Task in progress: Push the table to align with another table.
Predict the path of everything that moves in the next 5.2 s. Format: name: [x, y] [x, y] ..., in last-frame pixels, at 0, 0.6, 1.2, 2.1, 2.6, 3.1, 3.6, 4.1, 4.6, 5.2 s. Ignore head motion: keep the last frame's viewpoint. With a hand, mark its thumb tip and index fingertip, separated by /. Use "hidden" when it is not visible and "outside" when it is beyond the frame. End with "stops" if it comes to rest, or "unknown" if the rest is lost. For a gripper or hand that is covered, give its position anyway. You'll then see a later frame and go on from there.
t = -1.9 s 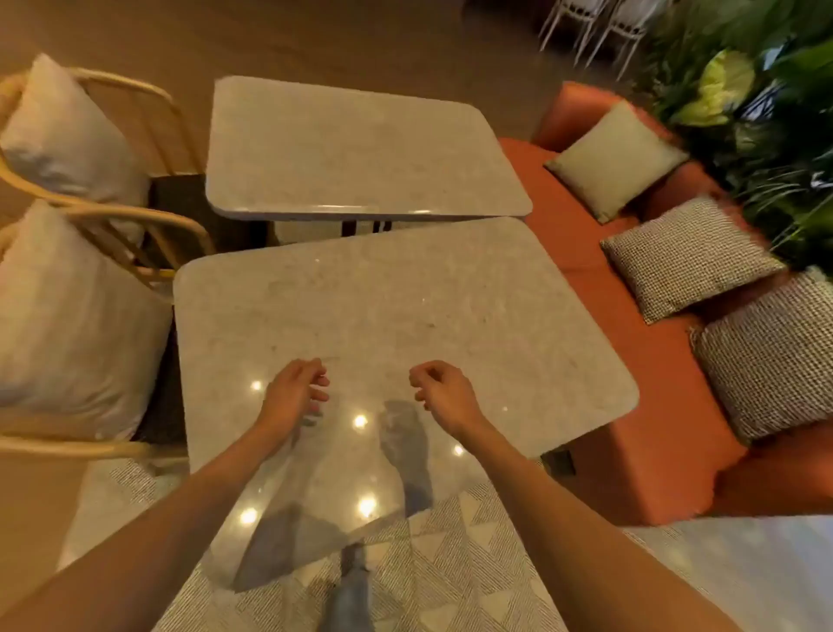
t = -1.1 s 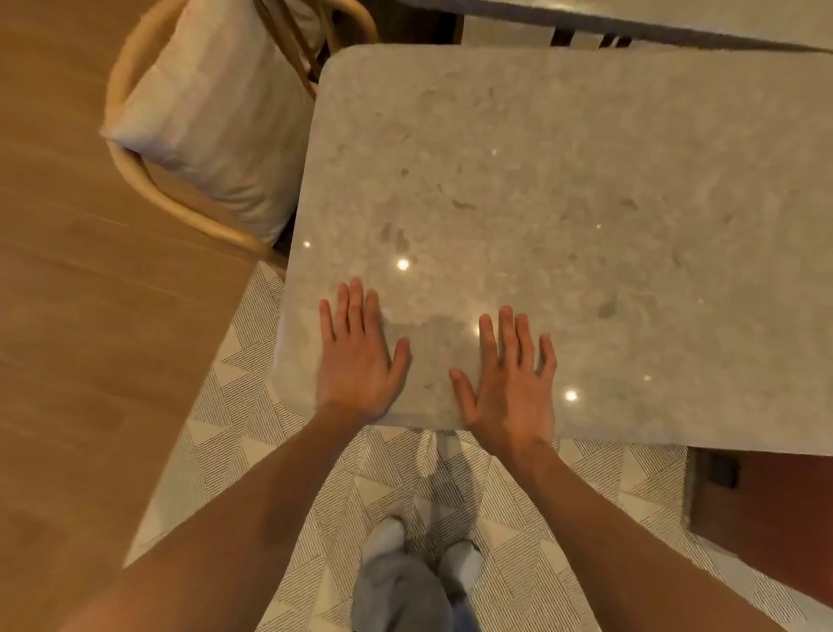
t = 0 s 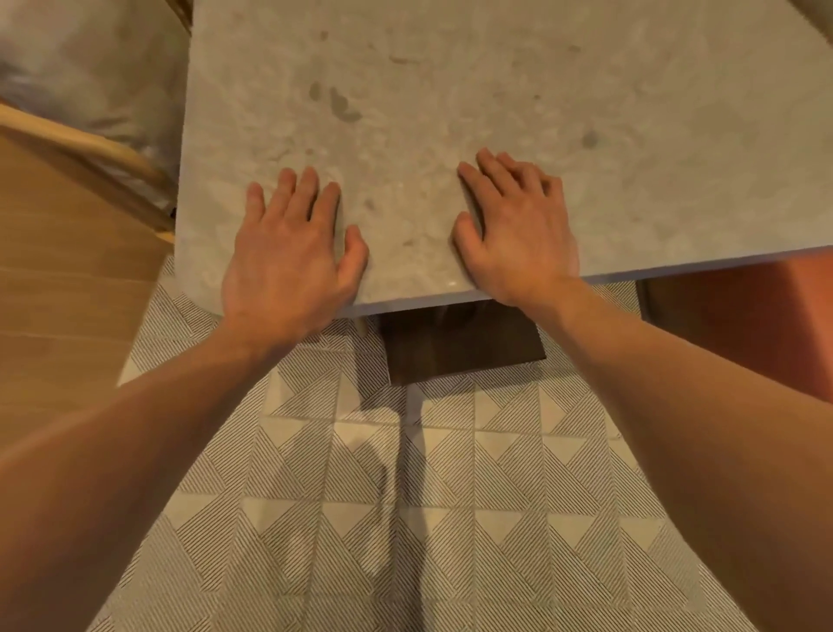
grey marble-top table: [521, 111] [493, 100] [478, 74] [532, 33] [532, 33] [532, 33] [532, 33] [532, 33] [532, 33] [534, 73]
left hand: [353, 225]/[324, 184] [331, 192]/[312, 183] [312, 147]/[300, 128] [310, 29]/[329, 47] unknown
right hand: [461, 210]/[468, 167] [438, 184]/[451, 157] [421, 154]/[438, 138] [395, 44]/[399, 78] unknown

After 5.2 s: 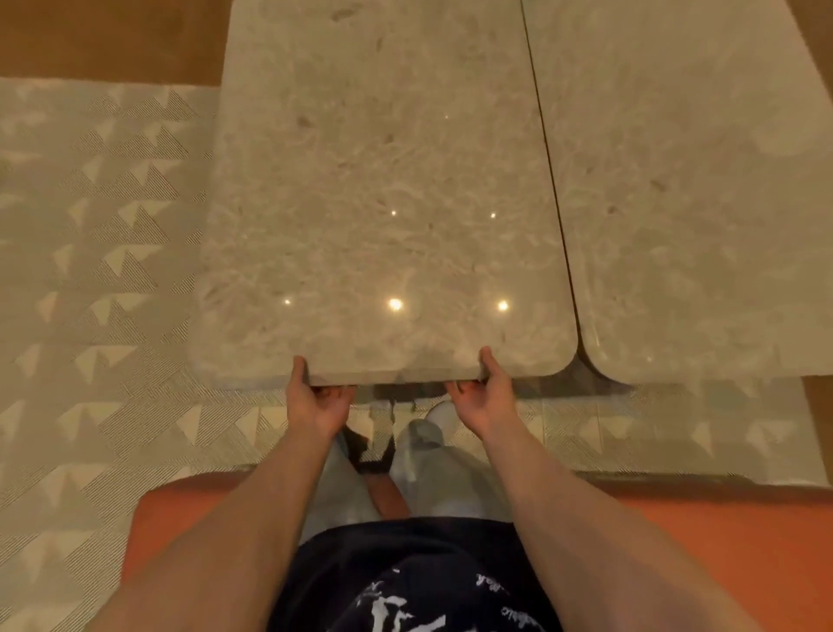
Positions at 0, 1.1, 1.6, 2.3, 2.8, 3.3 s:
grey marble-top table: [388, 150] [384, 163] [409, 152] [409, 152] hidden hidden
left hand: [310, 349]/[329, 351] [322, 372]/[338, 366] [251, 273]/[275, 293] outside outside outside
right hand: [473, 346]/[463, 349] [478, 356]/[460, 359] [366, 266]/[358, 292] outside outside outside

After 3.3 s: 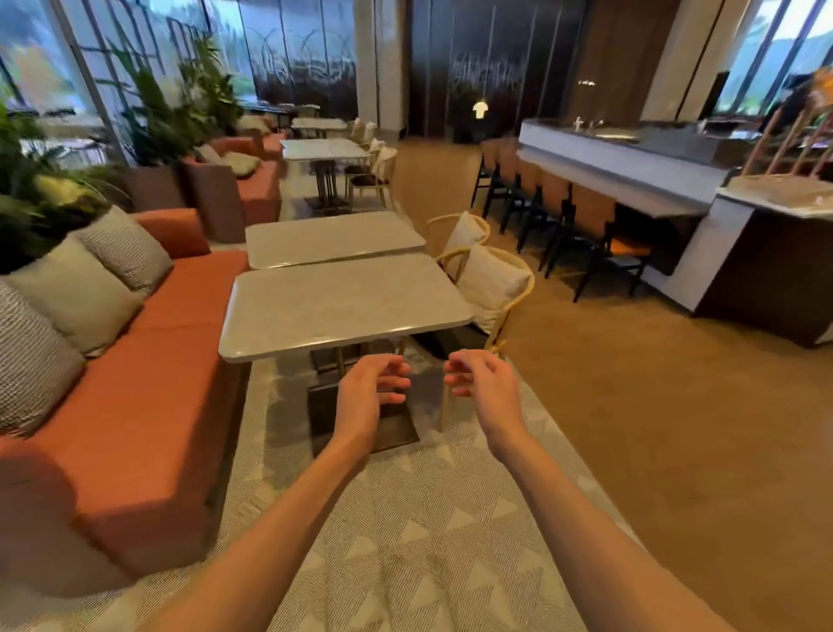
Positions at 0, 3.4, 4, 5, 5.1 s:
right hand: [458, 356]/[445, 364] [468, 152]/[467, 153] [416, 150]/[419, 154] [372, 171]/[376, 173] [372, 174]/[375, 177]

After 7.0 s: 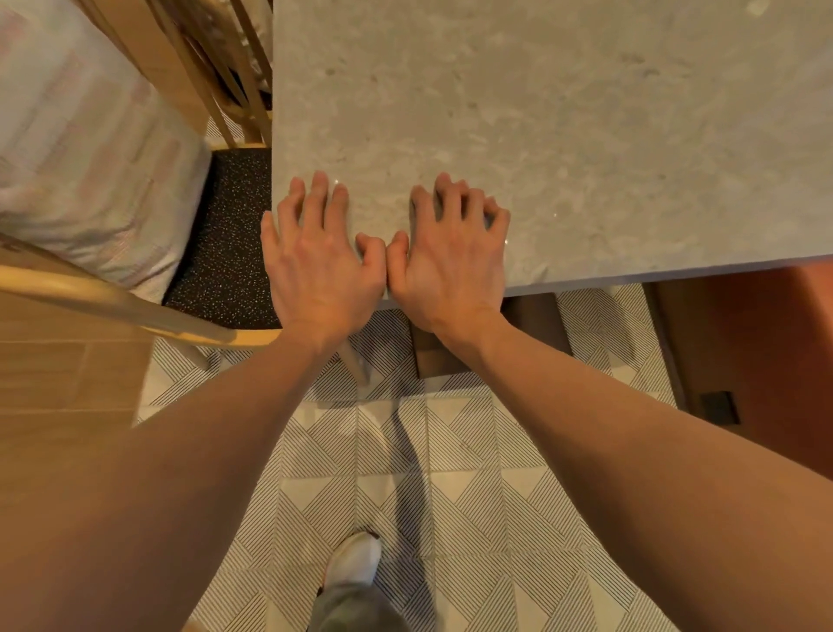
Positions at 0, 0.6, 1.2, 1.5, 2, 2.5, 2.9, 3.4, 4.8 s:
grey marble-top table: [573, 104] [547, 95] [579, 80] [621, 65] [621, 65] [621, 65] [621, 65] [621, 65] [611, 99]
left hand: [361, 233]/[333, 188] [340, 186]/[319, 147] [363, 137]/[339, 138] outside/[586, 9] outside outside outside [775, 65]/[779, 68] outside
right hand: [404, 232]/[428, 202] [381, 192]/[408, 166] [398, 151]/[423, 146] outside/[630, 17] outside outside outside outside outside

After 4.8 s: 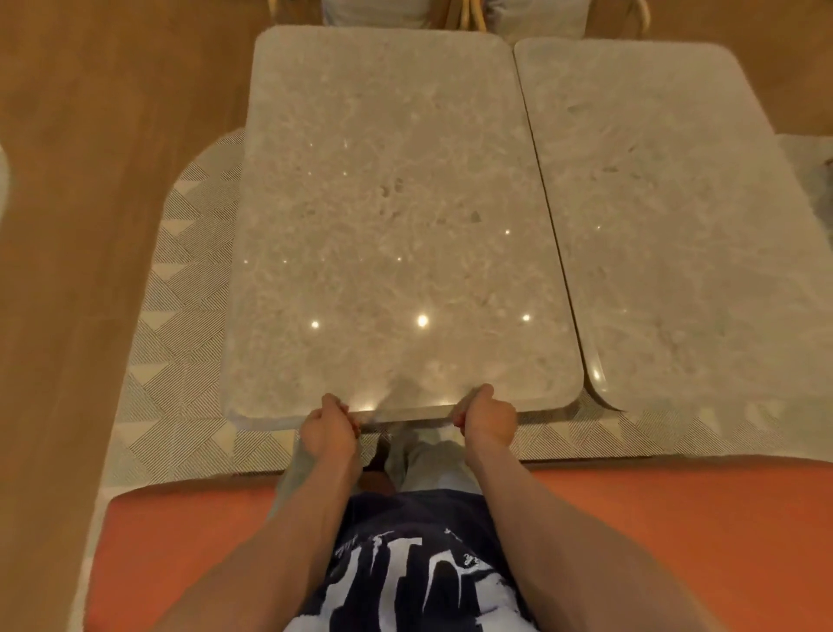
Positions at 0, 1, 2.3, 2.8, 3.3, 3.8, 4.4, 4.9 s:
grey marble-top table: [397, 215] [392, 214] [431, 224] [431, 224] hidden hidden hidden hidden
left hand: [335, 402]/[350, 409] [367, 413]/[374, 406] [200, 285]/[212, 290] outside outside outside outside outside
right hand: [485, 393]/[456, 410] [491, 396]/[479, 397] [336, 280]/[325, 286] [9, 177]/outside outside outside outside outside

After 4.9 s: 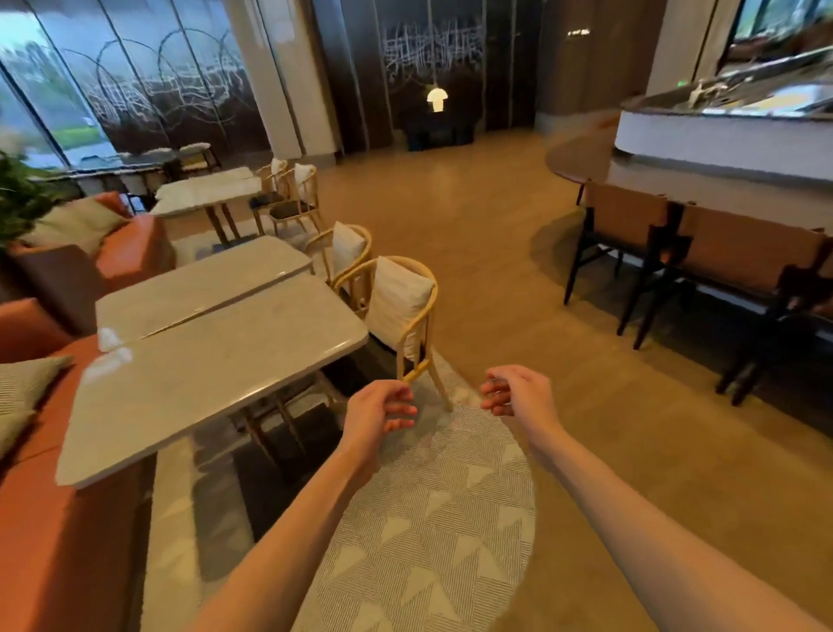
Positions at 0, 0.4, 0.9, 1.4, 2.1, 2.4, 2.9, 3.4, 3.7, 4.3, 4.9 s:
left hand: [403, 384]/[415, 388] [467, 273]/[472, 279] [490, 217]/[497, 219] [466, 178]/[471, 180] [380, 173]/[383, 174] [352, 165]/[355, 167] [292, 178]/[293, 179] [251, 197]/[251, 197] [222, 201]/[223, 199] [254, 208]/[252, 208] [254, 238]/[263, 239]
right hand: [495, 372]/[485, 378] [523, 267]/[514, 270] [536, 212]/[529, 217] [504, 181]/[500, 185] [399, 165]/[399, 170] [368, 156]/[369, 160] [302, 169]/[304, 173] [252, 187]/[255, 190] [211, 190]/[214, 193] [223, 203]/[226, 205] [246, 240]/[245, 246]

